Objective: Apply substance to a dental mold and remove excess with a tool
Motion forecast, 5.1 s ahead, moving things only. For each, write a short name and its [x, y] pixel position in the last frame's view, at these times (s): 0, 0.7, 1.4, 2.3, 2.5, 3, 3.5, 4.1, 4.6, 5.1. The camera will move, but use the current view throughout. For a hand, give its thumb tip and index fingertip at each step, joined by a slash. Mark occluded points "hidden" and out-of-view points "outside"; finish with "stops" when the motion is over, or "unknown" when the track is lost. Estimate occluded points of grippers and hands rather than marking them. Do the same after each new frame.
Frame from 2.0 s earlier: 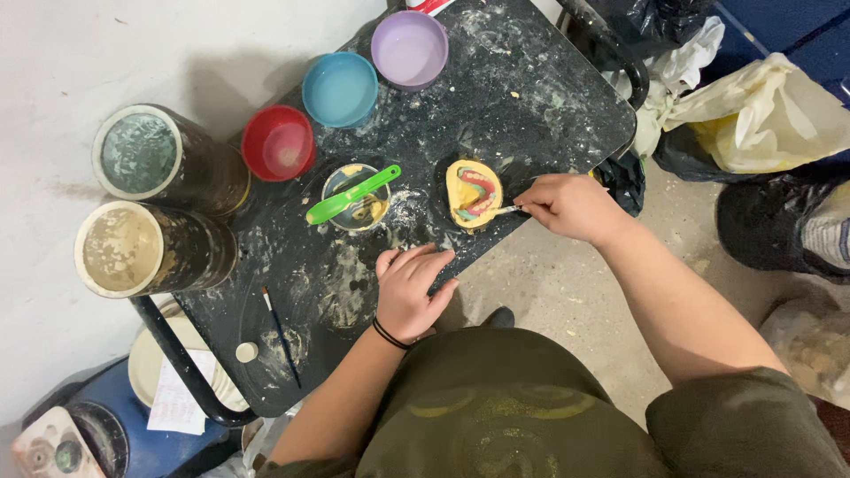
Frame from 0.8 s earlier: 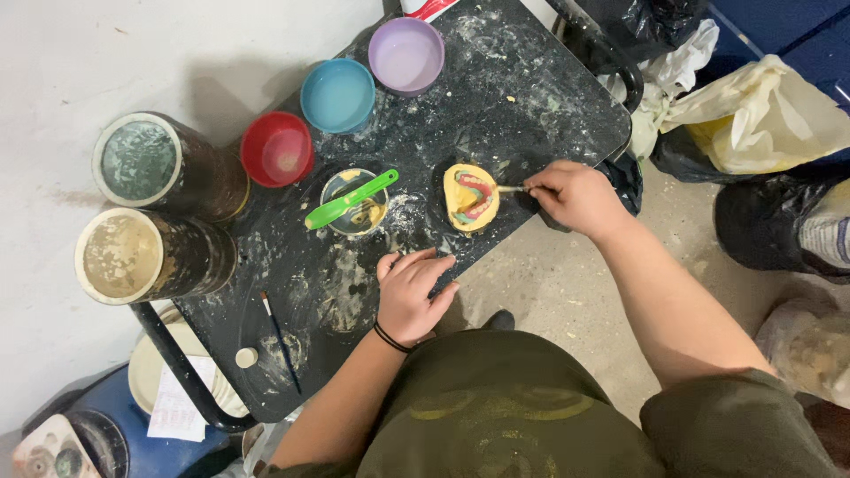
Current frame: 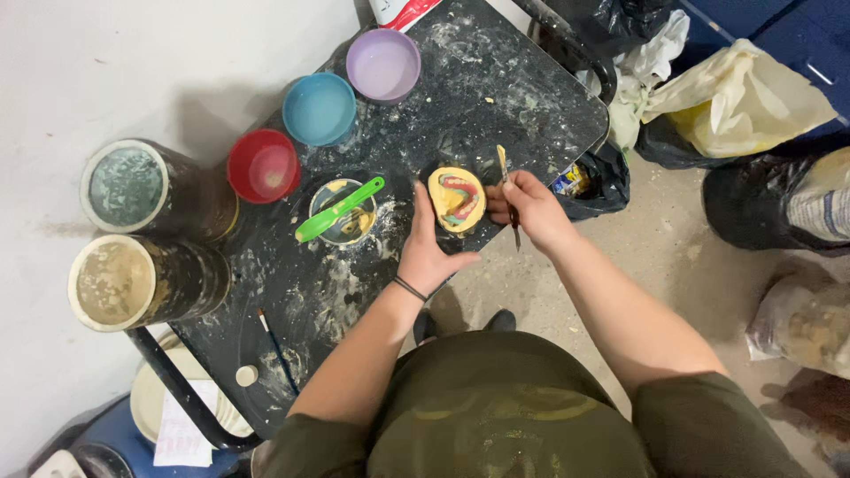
dental mold with pink denture in yellow plaster: [456, 199] [468, 191] [488, 198] stops
small metal spatula: [509, 194] [509, 200] [511, 213] [500, 231] [494, 231] [509, 226] [507, 203] [512, 211] [507, 201] [508, 205]
left hand: [480, 257]/[415, 181] [453, 214]/[445, 143] [478, 241]/[459, 186] [457, 285]/[456, 256] [459, 281]/[458, 256] stops
right hand: [505, 184]/[498, 188] [525, 209]/[516, 199] [520, 231]/[516, 217] [518, 245]/[511, 236] [505, 241]/[502, 234] [524, 232]/[522, 230] [517, 214]/[518, 206] [526, 222]/[525, 213] [521, 210]/[521, 201] [518, 211]/[519, 202]

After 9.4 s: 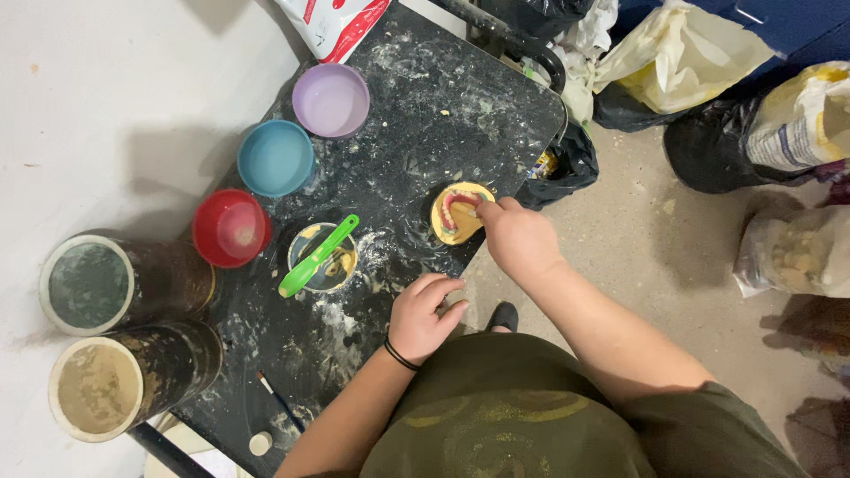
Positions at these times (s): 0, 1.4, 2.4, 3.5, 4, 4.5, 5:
small metal spatula: [474, 208] [475, 211] [490, 220] [495, 222] [488, 236] [371, 253] [409, 220]
left hand: [463, 300]/[462, 284] [463, 303]/[463, 287] [470, 308]/[469, 291] [472, 312]/[469, 296] [471, 314]/[467, 297] [370, 281]/[301, 224] [370, 271]/[297, 219]
right hand: [489, 222]/[484, 212] [487, 222]/[487, 216] [505, 231]/[505, 224] [511, 235]/[511, 227] [502, 242]/[501, 237] [396, 257]/[387, 249] [451, 241]/[445, 235]

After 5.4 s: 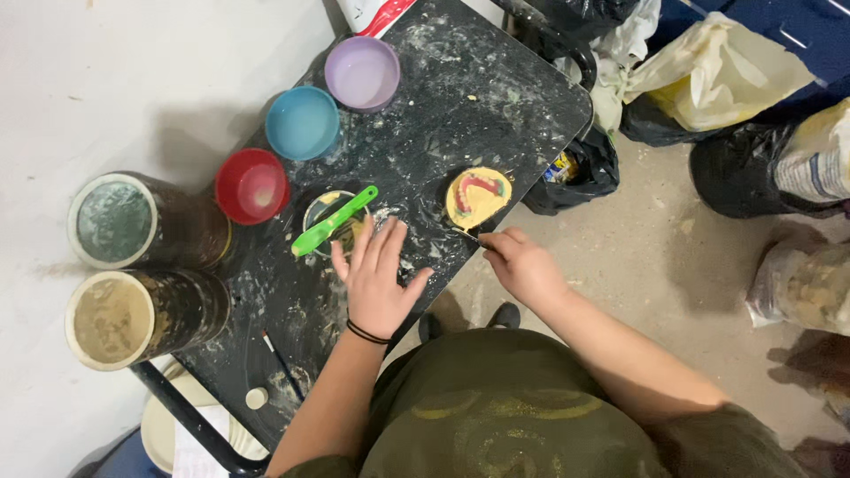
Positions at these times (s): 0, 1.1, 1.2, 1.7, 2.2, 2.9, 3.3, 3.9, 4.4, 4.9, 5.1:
dental mold with pink denture in yellow plaster: [478, 198] [478, 198] [478, 198] [478, 198] [478, 198] [478, 198] [468, 202] [341, 254] [298, 276] [304, 257] [305, 254]
small metal spatula: [471, 236] [489, 218] [491, 215] [492, 209] [504, 208] [530, 153] [530, 178] [426, 203] [348, 225] [355, 229] [361, 231]
green plastic spatula: [335, 220] [335, 220] [335, 220] [335, 220] [335, 220] [335, 220] [335, 220] [335, 220] [302, 234] [288, 235] [286, 235]
left hand: [430, 269]/[400, 223] [440, 273]/[426, 243] [441, 272]/[429, 245] [452, 275]/[443, 252] [455, 274]/[447, 254] [479, 244]/[437, 179] [475, 231]/[416, 175] [354, 284]/[300, 227] [308, 290]/[280, 263] [304, 271]/[281, 244] [303, 269]/[283, 244]
right hand: [487, 255]/[483, 242] [508, 224]/[504, 217] [512, 224]/[505, 216] [509, 220]/[505, 212] [521, 222]/[518, 208] [532, 171]/[524, 172] [529, 169]/[521, 179] [440, 221]/[434, 222] [365, 207]/[376, 214] [368, 220]/[378, 225] [375, 222]/[386, 227]

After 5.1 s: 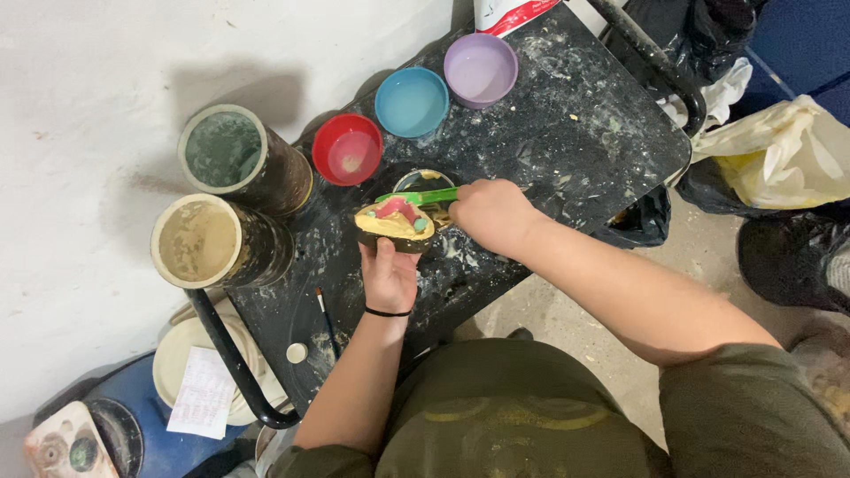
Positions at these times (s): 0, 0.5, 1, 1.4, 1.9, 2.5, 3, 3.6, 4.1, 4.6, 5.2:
dental mold with pink denture in yellow plaster: [394, 224] [391, 226] [439, 240] [460, 242] [466, 245] [474, 250] [480, 243] [486, 244] [486, 238] [473, 223] [480, 226]
small metal spatula: [449, 216] [465, 223] [499, 257] [508, 266] [546, 257] [535, 285] [548, 286] [551, 269] [555, 264] [542, 252] [564, 253]
green plastic spatula: [429, 197] [413, 202] stops
left hand: [386, 239]/[368, 210] [380, 238]/[365, 211] [439, 282]/[406, 193] [458, 287]/[439, 199] [461, 297]/[442, 189] [471, 310]/[448, 199] [477, 295]/[454, 192] [482, 295]/[459, 193] [485, 286]/[460, 189] [479, 255]/[440, 185] [485, 265]/[449, 190]
right hand: [464, 211]/[474, 219] [485, 226]/[486, 219] [519, 255]/[507, 249] [539, 261]/[526, 257] [581, 253]/[570, 251] [577, 288]/[558, 283] [579, 278]/[561, 291] [577, 265]/[561, 276] [585, 262]/[571, 272] [578, 257]/[555, 258] [604, 253]/[584, 256]

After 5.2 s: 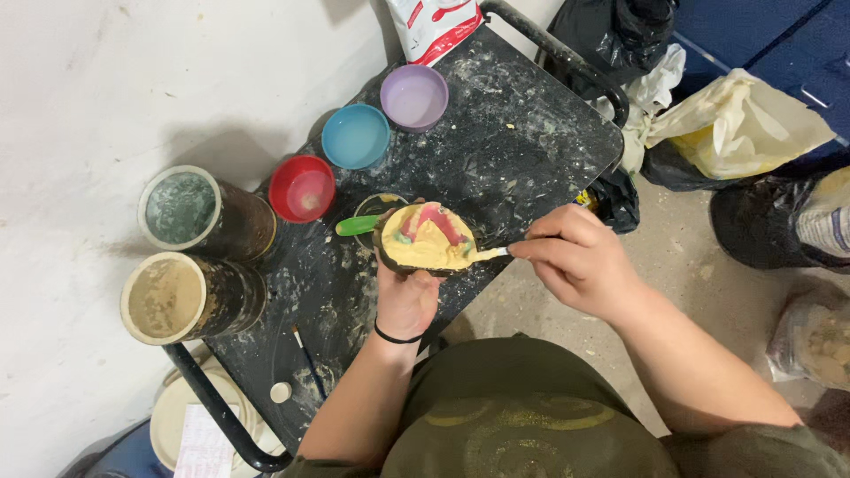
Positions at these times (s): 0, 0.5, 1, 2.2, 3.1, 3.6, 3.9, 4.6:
dental mold with pink denture in yellow plaster: [425, 239] [434, 242] [427, 241] [368, 249] [346, 255] [349, 251] [343, 250] [348, 244]
small metal spatula: [497, 252] [483, 254] [485, 257] [475, 219] [402, 238] [394, 233] [388, 229] [393, 235]
green plastic spatula: [359, 224] [359, 224] [359, 224] [359, 224] [380, 215] [377, 218] [376, 214] [404, 202]
clear mixing bowl: [379, 212] [379, 212] [379, 212] [379, 212] [394, 221] [380, 216] [371, 217] [372, 215]
left hand: [431, 275]/[392, 211] [446, 282]/[393, 215] [441, 281]/[388, 214] [344, 270]/[358, 219] [312, 272]/[330, 229] [317, 269]/[336, 233] [313, 270]/[334, 234] [318, 263]/[340, 229]
right hand: [532, 246]/[513, 251] [515, 250]/[506, 255] [521, 254]/[504, 261] [502, 222]/[489, 216] [424, 236]/[427, 240] [405, 236]/[407, 234] [404, 221]/[408, 225] [414, 224]/[415, 226]

